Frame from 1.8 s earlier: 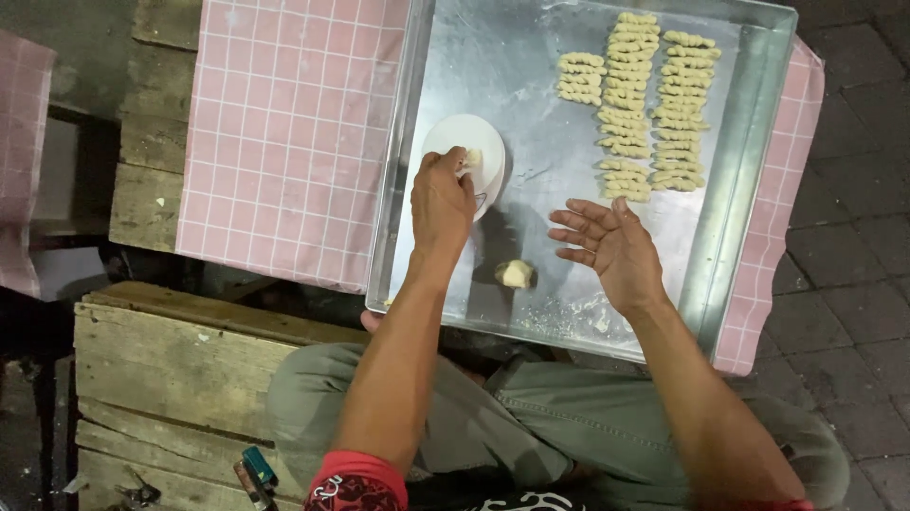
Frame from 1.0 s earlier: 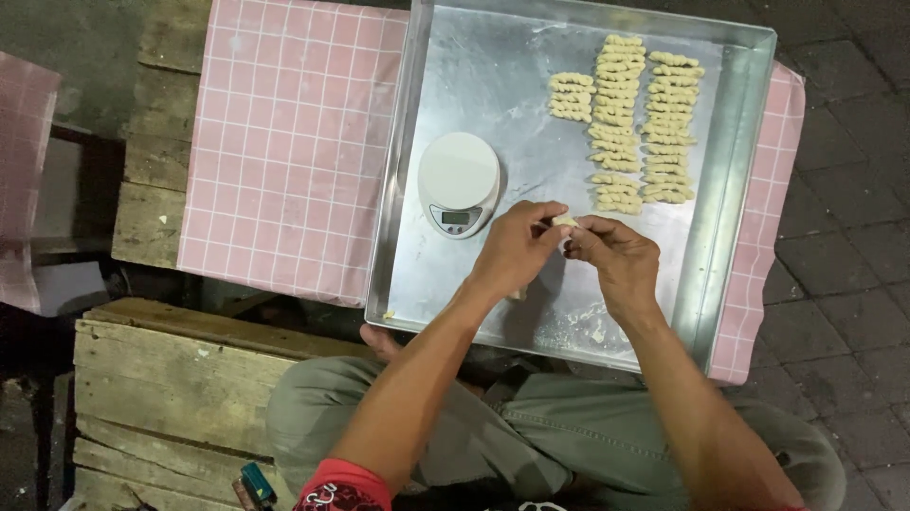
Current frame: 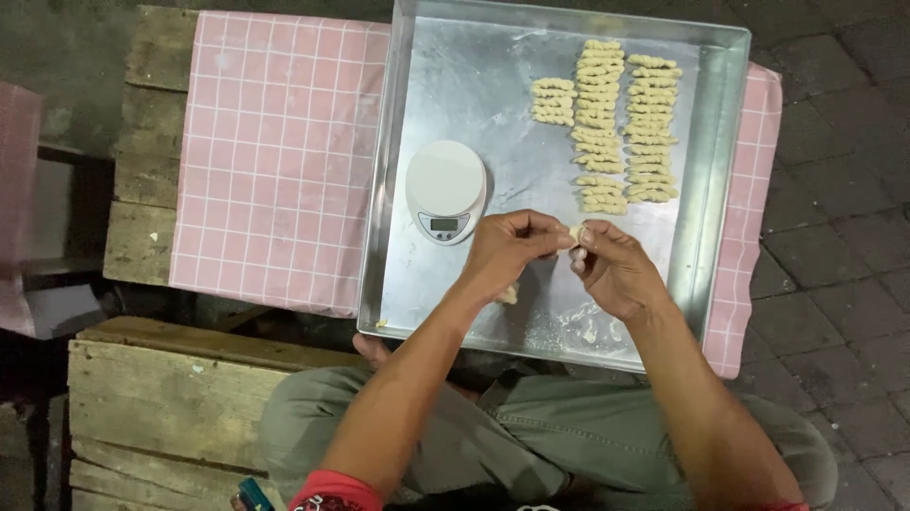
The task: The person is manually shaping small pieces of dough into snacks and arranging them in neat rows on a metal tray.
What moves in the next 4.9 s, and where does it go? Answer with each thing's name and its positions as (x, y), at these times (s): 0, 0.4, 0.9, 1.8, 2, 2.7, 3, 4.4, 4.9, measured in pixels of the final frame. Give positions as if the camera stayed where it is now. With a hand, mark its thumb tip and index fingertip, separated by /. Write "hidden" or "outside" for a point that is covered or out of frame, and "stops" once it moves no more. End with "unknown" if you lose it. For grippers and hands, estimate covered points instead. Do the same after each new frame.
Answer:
small dough piece: (579, 236) (563, 228) (567, 236) (566, 227) (558, 229) (560, 230) (568, 229) hidden hidden
left hand: (567, 240)/(563, 230) (566, 232)/(559, 219) (559, 221)/(562, 237) (574, 232)/(569, 231) (558, 228)/(561, 226) (557, 228)/(556, 226) (560, 224)/(555, 222) (595, 272)/(609, 256) (558, 218)/(582, 219)
right hand: (582, 233)/(585, 229) (569, 241)/(570, 224) (568, 244)/(578, 225) (561, 235)/(579, 227) (558, 240)/(569, 224) (559, 240)/(568, 220) (572, 237)/(581, 222) (597, 239)/(602, 175) (560, 313)/(582, 202)

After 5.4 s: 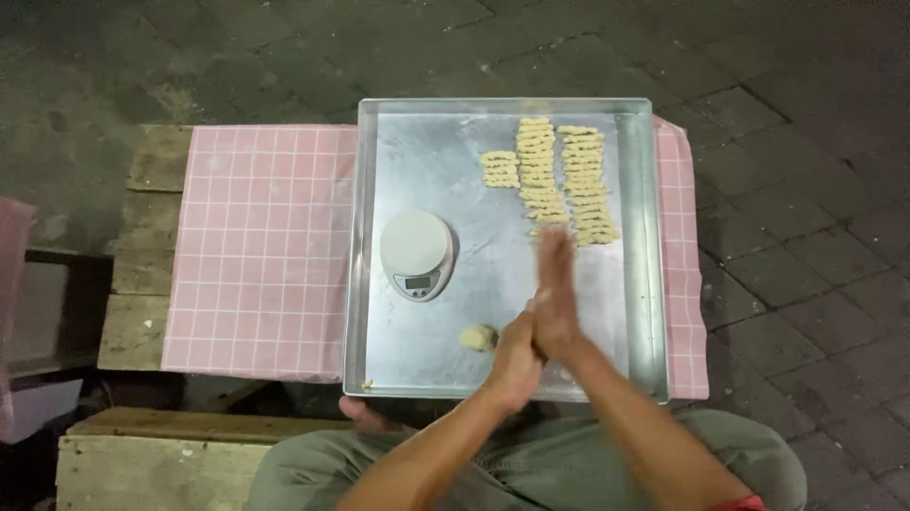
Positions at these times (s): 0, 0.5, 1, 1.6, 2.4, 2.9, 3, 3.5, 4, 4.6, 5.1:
small dough piece: hidden (530, 284) (508, 281) hidden hidden hidden hidden hidden hidden hidden (528, 298)
left hand: (515, 300)/(524, 273) (518, 289)/(515, 271) (503, 340)/(479, 313) (538, 255)/(509, 215) (518, 203)/(468, 181) (538, 261)/(488, 235) (521, 213)/(468, 190) (530, 242)/(481, 218) (563, 294)/(512, 261) (566, 298)/(528, 255) (506, 307)/(506, 287)
right hand: (505, 368)/(506, 281) (608, 234)/(656, 207) (643, 244)/(696, 236) (636, 246)/(687, 236) (637, 245)/(683, 235) (636, 247)/(681, 238) (637, 248)/(682, 238) (635, 251)/(681, 242) (637, 238)/(679, 229) (631, 233)/(670, 224) (618, 231)/(639, 217)

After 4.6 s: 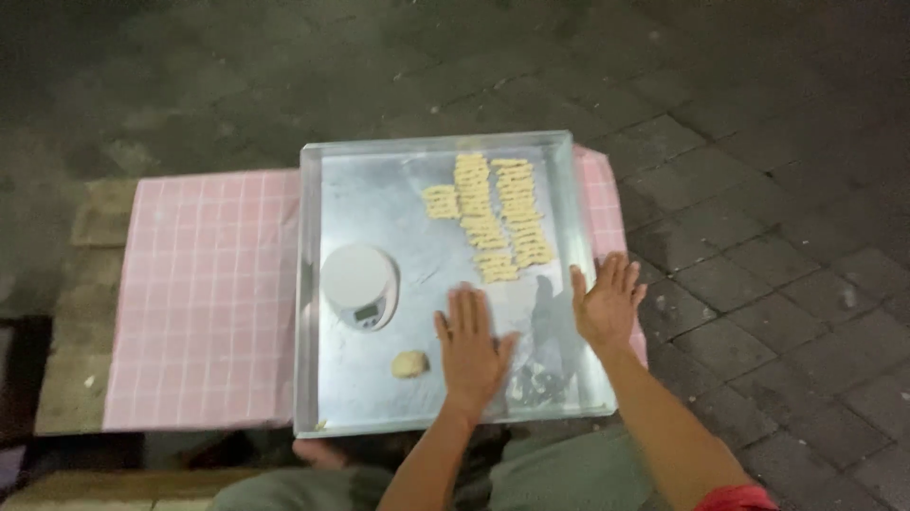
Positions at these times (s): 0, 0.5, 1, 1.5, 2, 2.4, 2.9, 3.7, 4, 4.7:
small dough piece: hidden (483, 337) (489, 321) (490, 298) (486, 292) (486, 293) (488, 293) (482, 297) stops
left hand: (517, 335)/(478, 294) (460, 347)/(459, 327) (480, 322)/(477, 318) (476, 307)/(477, 309) (477, 304)/(474, 297) (477, 302)/(469, 293) (479, 302)/(476, 293) (478, 300)/(470, 284) (476, 300)/(475, 293) (473, 299)/(468, 289)
right hand: (574, 269)/(612, 259) (555, 267)/(575, 253) (485, 311)/(489, 311) (491, 298)/(494, 289) (488, 304)/(492, 295) (492, 301)/(494, 292) (489, 297)/(492, 289) (488, 299)/(489, 291) (484, 303)/(485, 293) (480, 305)/(477, 288)

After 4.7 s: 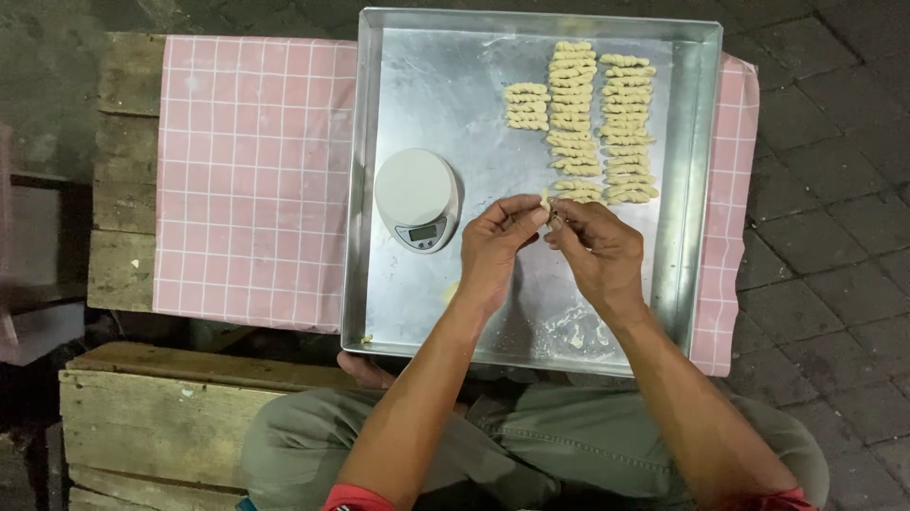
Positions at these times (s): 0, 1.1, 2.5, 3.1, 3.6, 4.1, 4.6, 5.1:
small dough piece: (547, 209) (542, 206) hidden (541, 123) stops
large dough lump: (451, 292) (451, 292) (451, 292) (451, 292) (478, 279) (561, 433) (546, 337) (514, 268)
left hand: (546, 213)/(538, 200) (528, 205)/(524, 188) (488, 179)/(490, 166) (502, 212)/(495, 204) (496, 272)/(466, 254) (554, 398)/(554, 351) (553, 331)/(552, 302) (524, 272)/(517, 237)
right hand: (554, 221)/(554, 200) (559, 220)/(564, 200) (537, 137)/(545, 136) (561, 157)/(569, 140) (623, 313)/(631, 299) (560, 369)/(569, 340) (559, 314)/(567, 300) (562, 275)/(566, 258)

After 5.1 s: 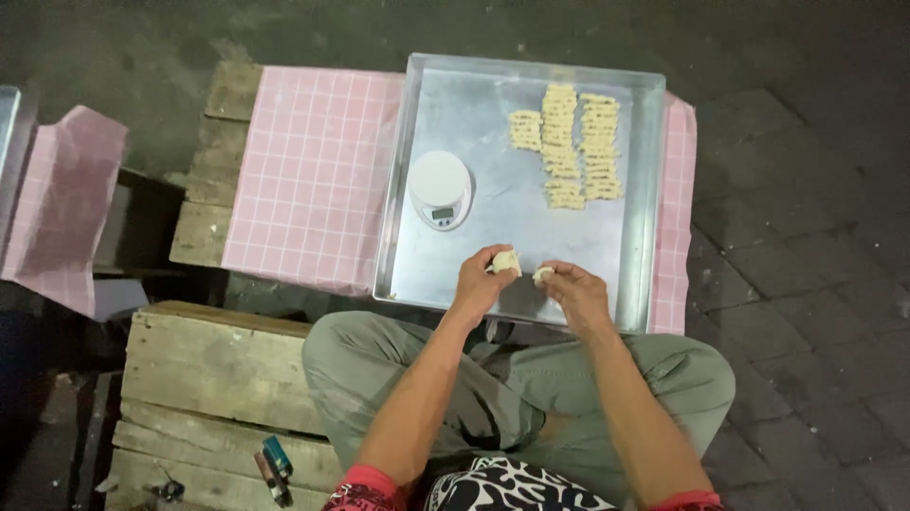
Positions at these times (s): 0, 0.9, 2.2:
large dough lump: (505, 261) (487, 249) (480, 255)
left hand: (513, 271)/(508, 247) (494, 257)/(485, 238) (470, 206)/(474, 199)

